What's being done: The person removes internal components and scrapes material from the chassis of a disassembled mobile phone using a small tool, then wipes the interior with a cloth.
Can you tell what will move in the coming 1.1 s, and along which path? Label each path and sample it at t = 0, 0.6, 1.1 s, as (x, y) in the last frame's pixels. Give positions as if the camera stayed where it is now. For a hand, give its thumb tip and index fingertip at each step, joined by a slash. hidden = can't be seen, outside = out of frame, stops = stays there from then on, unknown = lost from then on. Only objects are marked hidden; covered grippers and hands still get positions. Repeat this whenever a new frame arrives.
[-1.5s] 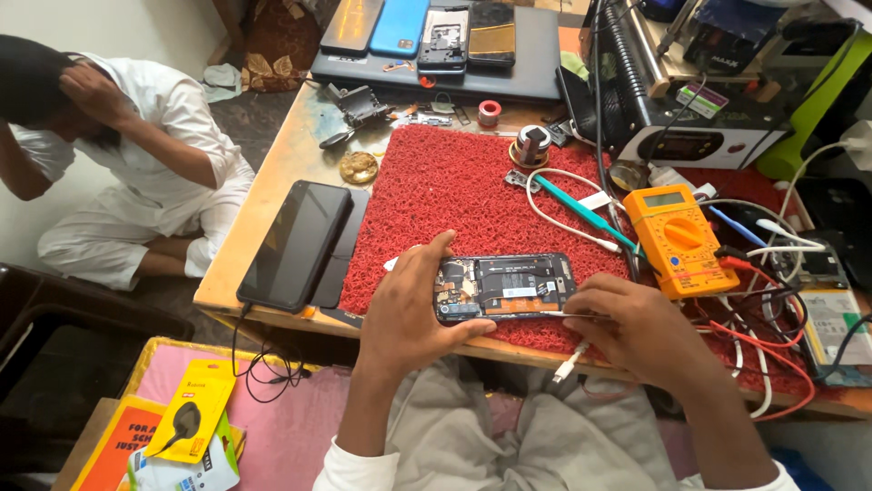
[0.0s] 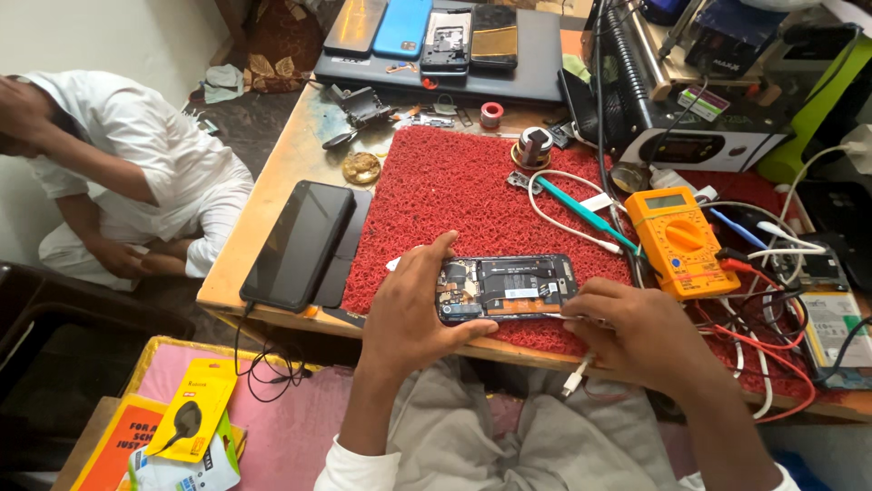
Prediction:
left hand: (496, 331)/(449, 232) (495, 333)/(449, 233) (467, 311)/(424, 237)

